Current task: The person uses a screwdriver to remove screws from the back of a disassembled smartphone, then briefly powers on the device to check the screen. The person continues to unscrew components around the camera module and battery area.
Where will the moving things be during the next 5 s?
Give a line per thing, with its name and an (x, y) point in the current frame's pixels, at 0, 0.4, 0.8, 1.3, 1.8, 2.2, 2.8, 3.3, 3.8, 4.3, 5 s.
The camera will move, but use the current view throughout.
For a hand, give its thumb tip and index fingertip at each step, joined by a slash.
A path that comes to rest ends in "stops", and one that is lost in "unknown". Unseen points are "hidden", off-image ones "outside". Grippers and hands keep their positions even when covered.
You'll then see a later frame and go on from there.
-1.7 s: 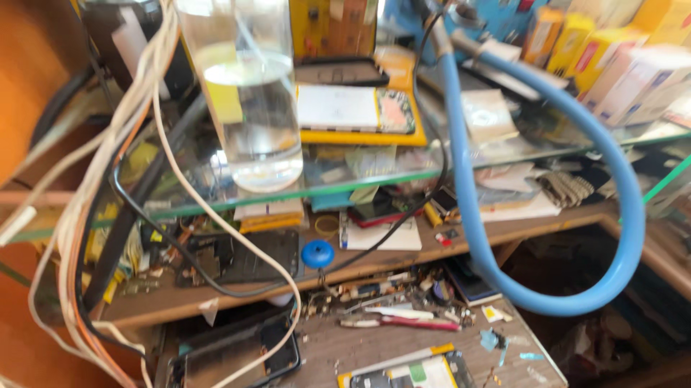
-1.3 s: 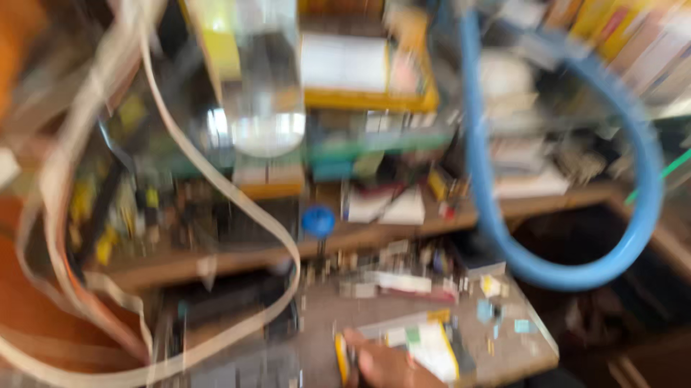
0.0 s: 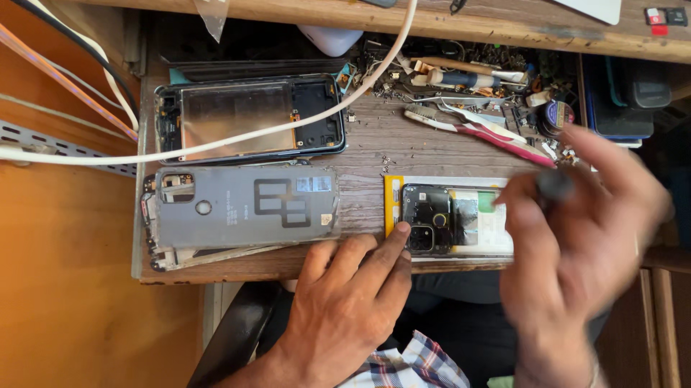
black precision screwdriver: (552, 188) (431, 170) (413, 159) (457, 262) (447, 271) (444, 271) (446, 271) (439, 281) (451, 272) (450, 272) (469, 273)
left hand: (397, 281)/(398, 257) (393, 277)/(394, 254) (392, 272)/(392, 252) (385, 271)/(385, 251) stops
right hand: (503, 186)/(546, 135) (426, 176)/(415, 160) (423, 142)/(422, 142) (446, 236)/(453, 236) (428, 242)/(437, 244) (426, 240)/(437, 245) (438, 242)/(438, 240) (424, 250)/(426, 242) (431, 244)/(443, 239) (429, 251)/(433, 240) (449, 259)/(459, 227)

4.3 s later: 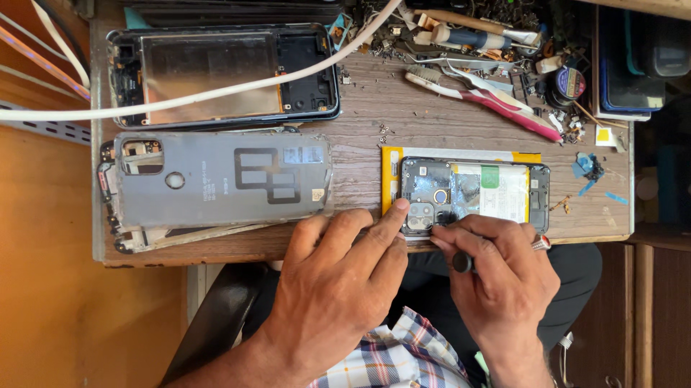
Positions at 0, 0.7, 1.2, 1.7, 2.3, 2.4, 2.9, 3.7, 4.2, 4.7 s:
black precision screwdriver: (460, 261) (481, 262) (543, 256) (528, 256) (502, 244) (496, 244) (501, 259) (497, 243) (505, 253) (503, 253)
left hand: (392, 261)/(390, 240) (393, 260)/(392, 241) (406, 271)/(419, 244) (408, 265)/(422, 239) (405, 269)/(418, 240) (408, 269)/(416, 236) (408, 254)/(398, 180) (404, 254)/(401, 182) (405, 255)/(399, 185) (407, 252)/(406, 195)
right hand: (437, 238)/(443, 228) (458, 247)/(473, 214) (518, 256)/(617, 248) (504, 248)/(594, 239) (474, 255)/(551, 213) (487, 252)/(533, 208) (450, 266)/(542, 230) (454, 254)/(526, 203) (465, 246)/(538, 206) (485, 246)/(552, 216)

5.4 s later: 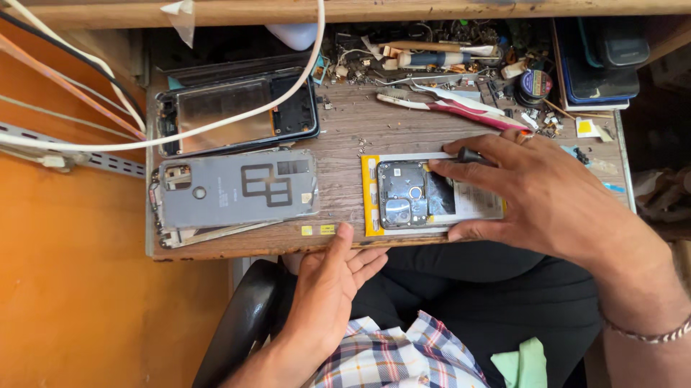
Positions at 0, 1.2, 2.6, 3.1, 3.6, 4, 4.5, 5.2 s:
black precision screwdriver: (471, 157) (410, 100) (413, 151) (417, 144) (459, 158) (454, 161) (456, 162) (408, 151)
black smartphone with exposed battery: (453, 194) (409, 169) stops
left hand: (339, 231)/(368, 227) (377, 261)/(376, 237) (362, 242)/(365, 226) (361, 243)/(366, 225) (363, 239)/(373, 210) (363, 238)/(374, 209) (363, 237)/(374, 208) (364, 246)/(372, 212)
right hand: (454, 242)/(437, 163) (396, 126)/(395, 114) (401, 188)/(386, 170) (418, 178)/(392, 160) (456, 163)/(503, 136) (447, 163)/(516, 132) (448, 166)/(510, 134) (419, 154)/(436, 107)

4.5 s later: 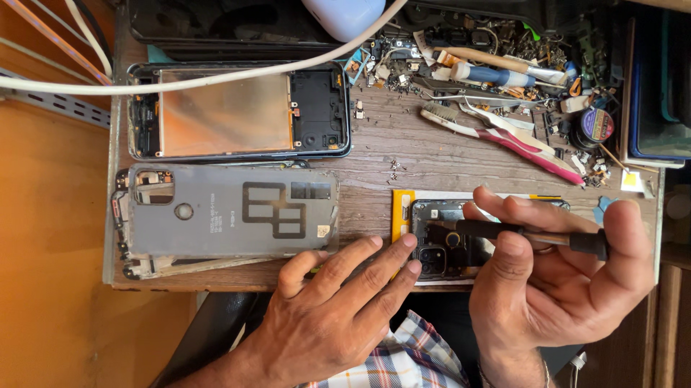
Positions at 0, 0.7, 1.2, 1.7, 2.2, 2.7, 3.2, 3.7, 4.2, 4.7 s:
black precision screwdriver: (524, 234) (474, 220) (474, 217) (496, 218) (490, 228) (478, 207) (436, 184) (430, 168) (421, 182) (435, 174)
left hand: (390, 299)/(408, 266) (390, 308)/(406, 272) (384, 308)/(402, 272) (383, 307)/(405, 271) (387, 307)/(408, 272) (387, 304)/(407, 270) (388, 309)/(407, 270) (384, 309)/(403, 270) stops
right hand: (510, 235)/(608, 221) (484, 222)/(532, 179) (439, 228)/(526, 177) (438, 213)/(567, 173) (445, 228)/(541, 182) (462, 226)/(542, 183) (433, 186)/(414, 165) (414, 169)/(423, 156) (427, 185)/(409, 173) (416, 175)/(424, 159)

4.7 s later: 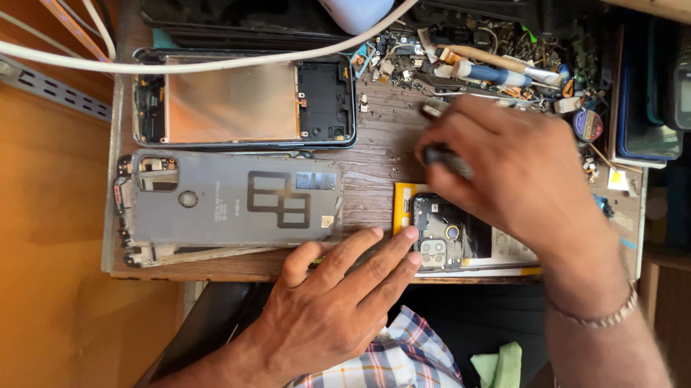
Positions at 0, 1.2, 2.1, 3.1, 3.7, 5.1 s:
black precision screwdriver: (448, 161) (570, 256) (541, 247) (502, 211) (494, 208) outside
right hand: (429, 161)/(437, 145) (552, 255)/(669, 274) (517, 248)/(608, 245) (454, 224)/(556, 167) (465, 222)/(534, 158) (571, 246)/(683, 159)

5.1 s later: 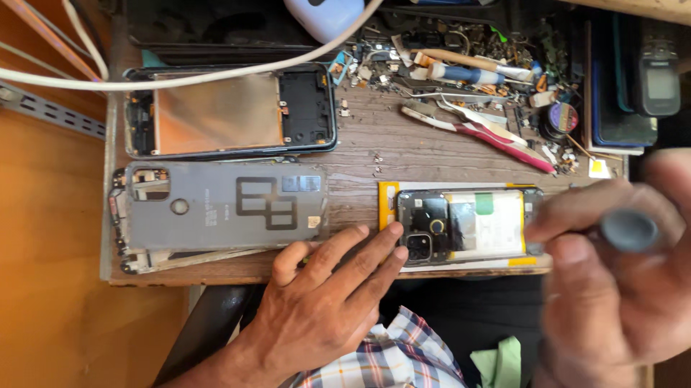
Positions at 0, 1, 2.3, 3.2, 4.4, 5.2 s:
black precision screwdriver: (621, 231) (549, 225) hidden hidden hidden hidden
black smartphone with exposed battery: (471, 225) (519, 239) (434, 320) (461, 302) (416, 352) (400, 340)
left hand: (374, 294)/(395, 252) (396, 314)/(392, 253) (495, 348)/(467, 280) (480, 383)/(474, 282) (373, 265)/(473, 260) (360, 262)/(453, 289)
right hand: (519, 228)/(599, 145) (549, 303)/(535, 208) (498, 300)/(413, 303) (533, 288)/(433, 279) (463, 302)/(373, 325) (453, 293)/(390, 296)

